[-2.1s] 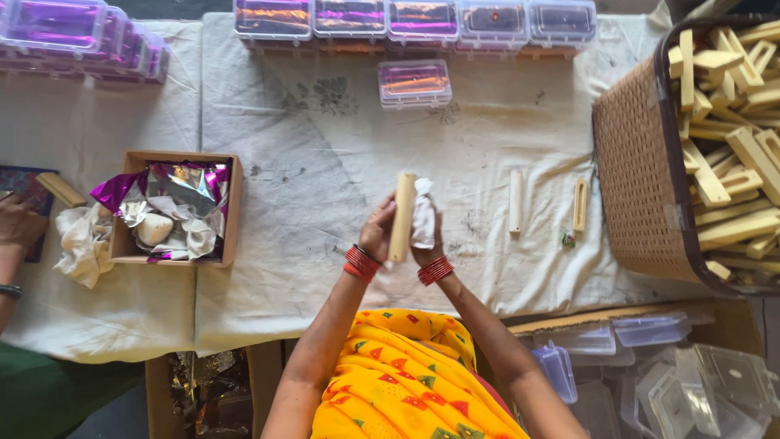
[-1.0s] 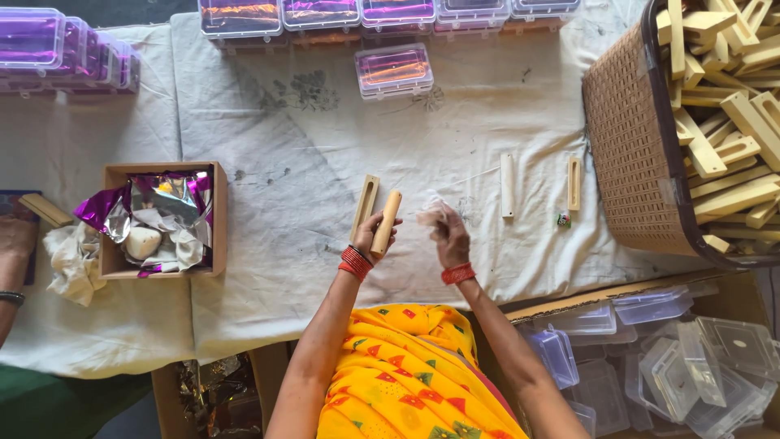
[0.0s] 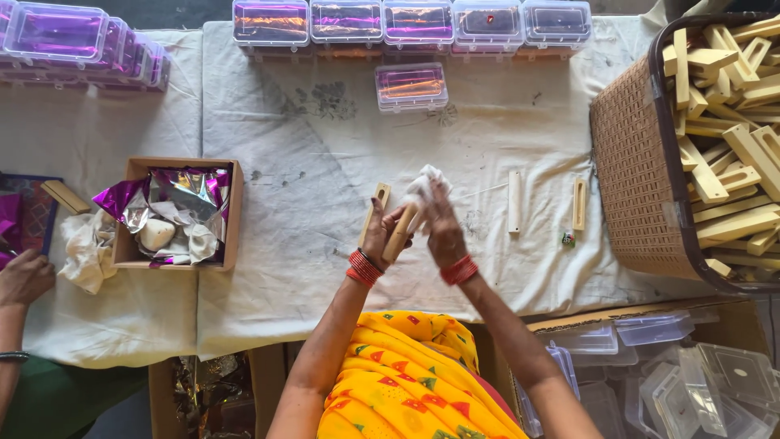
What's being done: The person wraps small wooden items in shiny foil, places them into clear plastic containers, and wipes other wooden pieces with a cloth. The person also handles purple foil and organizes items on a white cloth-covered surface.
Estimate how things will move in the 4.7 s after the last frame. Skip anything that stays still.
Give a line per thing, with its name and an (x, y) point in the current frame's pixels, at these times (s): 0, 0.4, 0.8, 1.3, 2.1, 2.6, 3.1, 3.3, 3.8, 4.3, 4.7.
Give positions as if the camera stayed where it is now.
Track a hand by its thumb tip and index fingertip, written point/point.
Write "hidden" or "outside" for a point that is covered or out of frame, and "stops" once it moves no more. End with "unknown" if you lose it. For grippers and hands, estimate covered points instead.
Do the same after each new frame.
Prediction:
tan slotted wooden piece: (401, 232) (404, 233) (394, 208) (391, 206) (397, 231) (391, 228) (397, 222) (395, 234) (399, 228) (393, 226) (381, 208)
white wiping cloth: (425, 193) (425, 193) (385, 243) (378, 246) (413, 200) (406, 210) (391, 225) (412, 201) (424, 197) (403, 214) (379, 248)
left hand: (371, 200)/(414, 203) (397, 211)/(415, 215) (383, 202)/(391, 190) (379, 202)/(386, 187) (391, 212)/(400, 199) (386, 210)/(394, 199) (365, 199)/(396, 206) (358, 197)/(404, 205) (396, 215)/(405, 202) (387, 215)/(399, 205) (368, 202)/(379, 182)
right hand: (428, 214)/(418, 192) (427, 211)/(420, 189) (401, 255)/(381, 242) (401, 248)/(381, 236) (429, 224)/(409, 204) (410, 230)/(395, 218) (398, 244)/(379, 239) (412, 222)/(401, 204) (419, 216)/(425, 188) (412, 238)/(390, 224) (392, 267)/(376, 256)

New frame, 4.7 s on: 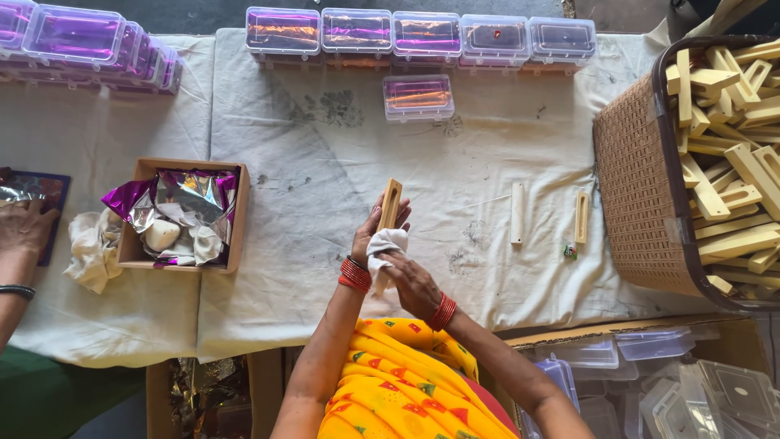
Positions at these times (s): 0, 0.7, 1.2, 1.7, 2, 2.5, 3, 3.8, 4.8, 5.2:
tan slotted wooden piece: (389, 213) (398, 229) (389, 214) (394, 218) (397, 238) (391, 212) (383, 212) (396, 235) (404, 208) (414, 236)
white wiping cloth: (385, 252) (417, 216) (389, 256) (399, 226) (413, 207) (390, 236) (382, 253) (412, 192) (403, 219) (437, 206)
left hand: (376, 207)/(387, 188) (398, 219)/(410, 200) (381, 206)/(388, 189) (382, 209)/(394, 192) (382, 214)/(399, 205) (366, 204)/(394, 192) (361, 204)/(381, 190) (382, 207)/(405, 197) (382, 197)/(407, 188) (421, 234)/(424, 206)
right hand: (398, 272)/(383, 260) (411, 240)/(412, 232) (397, 274)/(390, 263) (401, 249)/(388, 234) (413, 228)/(401, 214) (398, 258)/(383, 244) (390, 272)/(373, 258) (419, 218)/(411, 189) (412, 242)/(396, 224) (438, 211)/(431, 199)

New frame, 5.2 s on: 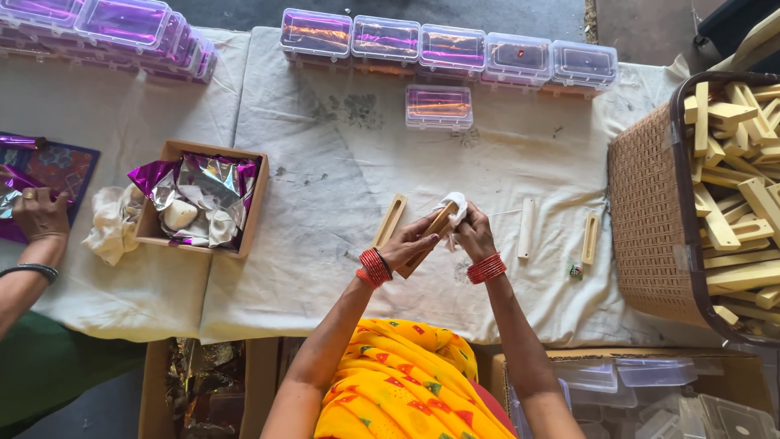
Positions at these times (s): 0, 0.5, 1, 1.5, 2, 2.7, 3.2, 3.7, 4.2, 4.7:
tan slotted wooden piece: (428, 239) (400, 219) (400, 222) (422, 244) (413, 253) (420, 256) (424, 254) (421, 236) (407, 224) (413, 218)
white wiping cloth: (452, 212) (401, 261) (422, 241) (443, 212) (435, 229) (444, 230) (450, 226) (435, 224) (407, 251) (409, 252)
left hand: (436, 237)/(439, 211) (396, 209)/(406, 207) (400, 208)/(410, 212) (411, 208)/(438, 215) (407, 215)/(433, 227) (424, 231)/(433, 226) (434, 234)/(442, 232) (411, 212)/(428, 238) (401, 210)/(409, 200) (402, 209)/(414, 193)
right hand: (453, 217)/(447, 204) (411, 278)/(403, 266) (425, 267)/(418, 265) (444, 231)/(434, 214) (437, 242)/(429, 228) (444, 243)/(437, 233) (450, 238)/(445, 232) (437, 244)/(432, 226) (417, 268)/(405, 251) (411, 270)/(399, 256)

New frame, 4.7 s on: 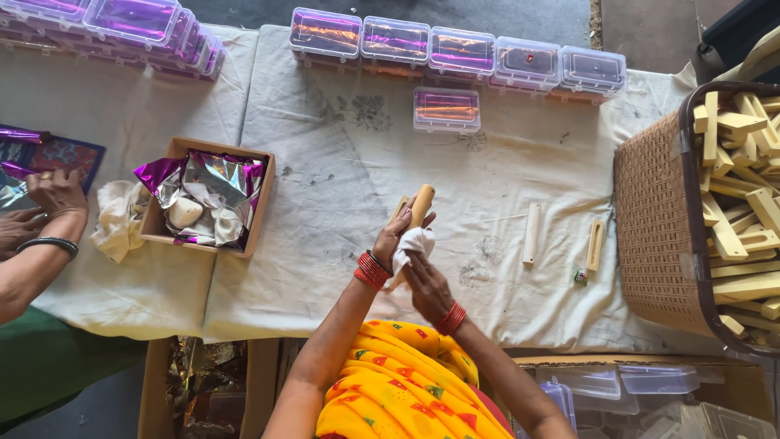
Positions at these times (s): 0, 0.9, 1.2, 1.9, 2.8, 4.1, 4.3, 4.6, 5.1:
tan slotted wooden piece: (417, 217) (418, 249) (404, 220) (409, 235) (402, 219) (409, 225) (433, 229) (425, 232) (420, 234)
white wiping cloth: (412, 251) (442, 209) (402, 252) (427, 224) (400, 257) (395, 260) (422, 234) (456, 208) (488, 253)
left hand: (406, 208)/(418, 193) (418, 224)/(427, 207) (394, 209)/(403, 189) (400, 218)/(415, 204) (392, 211)/(409, 198) (377, 209)/(411, 203) (388, 211)/(424, 223) (414, 242)/(423, 222) (419, 253)/(413, 223)
right hand: (414, 269)/(402, 255) (440, 231)/(435, 207) (407, 278)/(396, 254) (428, 243)/(421, 224) (407, 276)/(397, 255) (401, 283)/(385, 268) (414, 251)/(407, 236) (458, 217)/(464, 194) (487, 262)/(496, 236)

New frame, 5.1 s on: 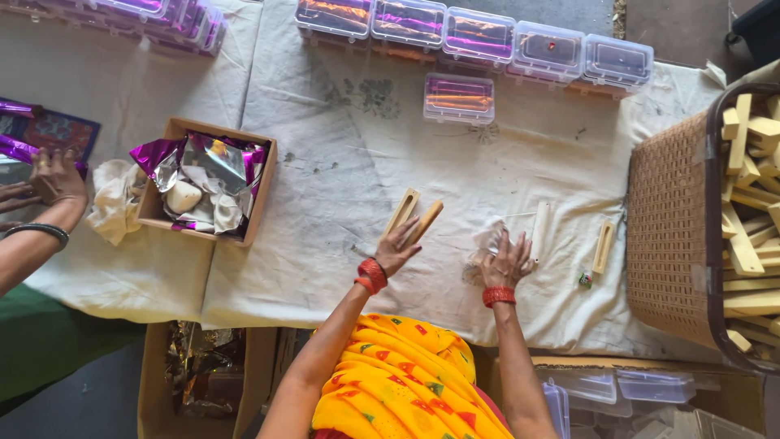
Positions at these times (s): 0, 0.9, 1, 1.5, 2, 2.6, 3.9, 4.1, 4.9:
left hand: (422, 247)/(417, 216) (311, 254)/(305, 239) (298, 246)/(295, 232) (230, 200)/(213, 184) (253, 183)/(245, 174) (142, 283)/(127, 283) (202, 340)/(198, 342) (200, 340)/(192, 341) (222, 308)/(194, 300)
right hand: (489, 257)/(500, 231) (411, 281)/(409, 256) (411, 280)/(409, 255) (409, 291)/(409, 267) (406, 316)/(411, 291) (408, 308)/(413, 283) (406, 298)/(410, 272) (410, 300)/(414, 275) (411, 292)/(414, 267)

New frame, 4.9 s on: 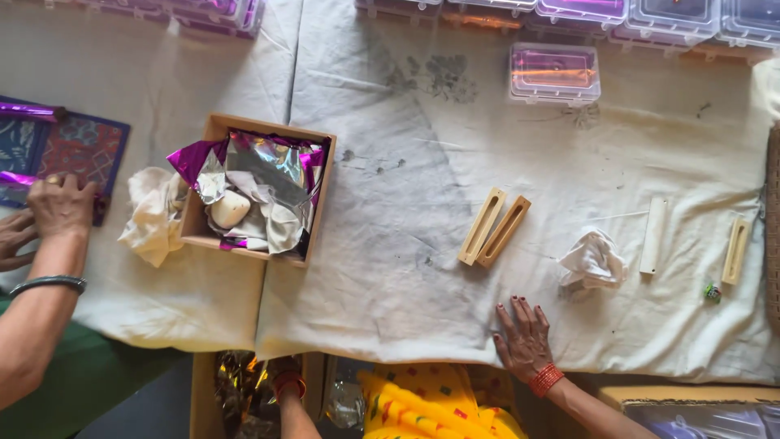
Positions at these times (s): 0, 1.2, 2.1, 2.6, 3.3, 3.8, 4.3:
orange foil sheet: hidden (481, 344) (551, 353) (627, 345) (664, 301) (655, 291) (690, 301)
white oblong piece: (653, 235) (653, 235) (653, 235) (653, 235) (698, 268) (738, 297) hidden
left hand: (268, 343)/(238, 334) (459, 289)/(476, 288) (551, 341)/(565, 292) (597, 322)/(591, 314) (638, 285)/(635, 281) (639, 284)/(620, 280) (634, 283)/(622, 276)
right hand: (496, 337)/(501, 307) (549, 352)/(549, 338) (596, 350)/(592, 349) (701, 320)/(687, 298) (754, 317)/(738, 303) (708, 318)/(734, 307) (671, 321)/(697, 303)

